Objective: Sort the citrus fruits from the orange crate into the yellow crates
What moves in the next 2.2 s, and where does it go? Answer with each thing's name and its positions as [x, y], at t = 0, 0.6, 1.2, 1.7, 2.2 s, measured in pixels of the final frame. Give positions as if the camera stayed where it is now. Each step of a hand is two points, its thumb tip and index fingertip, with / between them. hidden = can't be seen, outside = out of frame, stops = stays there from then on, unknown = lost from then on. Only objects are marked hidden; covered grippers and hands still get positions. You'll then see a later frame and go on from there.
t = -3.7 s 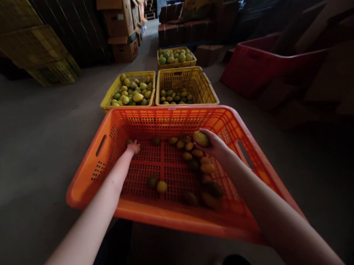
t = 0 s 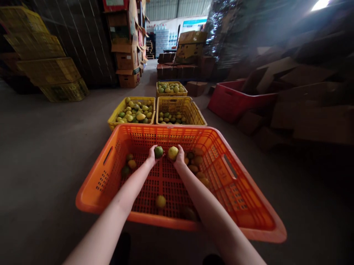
yellow lemon: [175, 153] [173, 155] [174, 149] [173, 149] [174, 146]
left hand: [157, 145]/[161, 147] [158, 145]/[165, 147] [158, 144]/[162, 146] [155, 144]/[165, 150] [164, 147]/[157, 143]

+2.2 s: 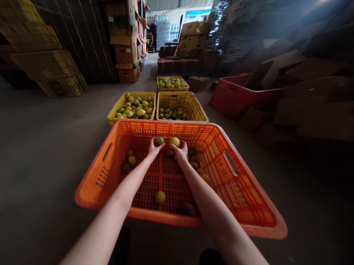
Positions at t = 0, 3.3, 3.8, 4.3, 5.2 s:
yellow lemon: [175, 142] [184, 100] hidden hidden hidden
dark green lime: hidden [196, 168] hidden hidden [283, 156]
right hand: [172, 145]/[178, 141] [189, 102]/[187, 103] [188, 161]/[191, 159] [180, 156]/[182, 154] [294, 141]/[285, 144]

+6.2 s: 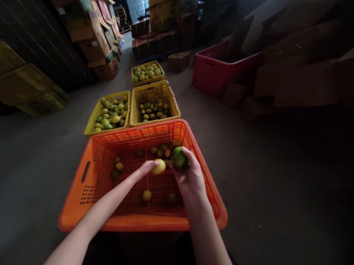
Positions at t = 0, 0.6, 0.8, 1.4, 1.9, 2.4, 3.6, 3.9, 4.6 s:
dark green lime: [180, 158] [134, 166] [131, 167] [127, 162] [121, 167] [124, 166] [124, 163] [120, 164] [126, 162]
large yellow-green lemon: [158, 166] [125, 168] [131, 171] [130, 157] [136, 163] [136, 163] [133, 160] stops
left hand: [152, 154]/[156, 156] [105, 167]/[113, 164] [107, 167]/[116, 166] [109, 155]/[117, 152] [107, 163]/[114, 160] [108, 160]/[115, 158] [107, 158]/[113, 158] [108, 159]/[115, 155] [107, 157]/[114, 155]
right hand: [183, 149]/[184, 149] [143, 154]/[143, 157] [138, 155]/[140, 159] [134, 149]/[133, 155] [129, 155]/[130, 158] [133, 152]/[132, 156] [134, 152]/[131, 153] [126, 155]/[129, 155] [136, 149]/[134, 153]

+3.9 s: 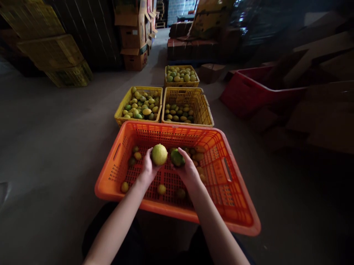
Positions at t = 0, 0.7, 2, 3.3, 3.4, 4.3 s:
dark green lime: [177, 157] [179, 156] [153, 149] [160, 148] [160, 148] [163, 151]
large yellow-green lemon: [159, 154] [158, 154] [187, 152] [180, 154] stops
left hand: [152, 148]/[158, 146] [153, 146]/[158, 146] [146, 142]/[153, 141] [154, 143]/[160, 145] unknown
right hand: [178, 149]/[178, 151] [185, 147]/[180, 149] [189, 146]/[188, 143] [184, 146]/[181, 147] [184, 147]/[181, 146] [186, 147]/[184, 147]

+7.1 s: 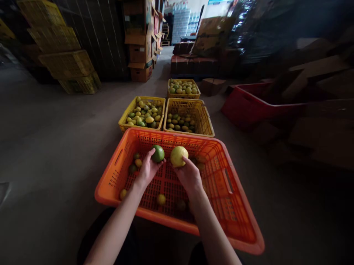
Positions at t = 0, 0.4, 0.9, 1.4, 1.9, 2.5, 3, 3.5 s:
dark green lime: [158, 154] [158, 158] [157, 157] [156, 158] [154, 156] [153, 152] [161, 177] hidden
large yellow-green lemon: [179, 157] [185, 157] [177, 160] [179, 163] [182, 161] [179, 158] [187, 161] [189, 162]
left hand: [153, 149]/[158, 149] [152, 148]/[159, 151] [151, 149]/[158, 153] [153, 149]/[158, 153] [151, 149]/[157, 151] [150, 149]/[156, 146] [164, 167]/[164, 169] unknown
right hand: [182, 157]/[182, 154] [185, 154]/[186, 151] [184, 156]/[178, 154] [185, 154]/[182, 155] [185, 154]/[184, 153] [185, 155]/[181, 153] [192, 157]/[187, 154] [195, 157]/[189, 154]

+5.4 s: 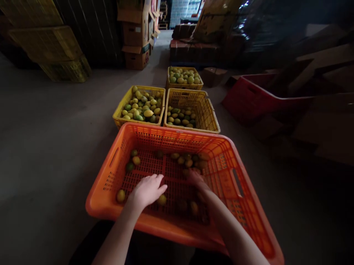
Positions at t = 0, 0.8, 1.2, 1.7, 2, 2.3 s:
bumpy olive-green lemon: hidden hidden [176, 148] [275, 190] [286, 187] [287, 189]
left hand: [166, 185]/[163, 177] [154, 177]/[150, 173] [155, 174]/[150, 170] [179, 200]/[176, 193] [166, 201]/[166, 191] [173, 211]/[173, 198]
right hand: [188, 175]/[187, 171] [178, 173]/[177, 166] [175, 148]/[173, 143] [283, 175]/[273, 165] [300, 177]/[279, 162] [306, 181]/[280, 165]

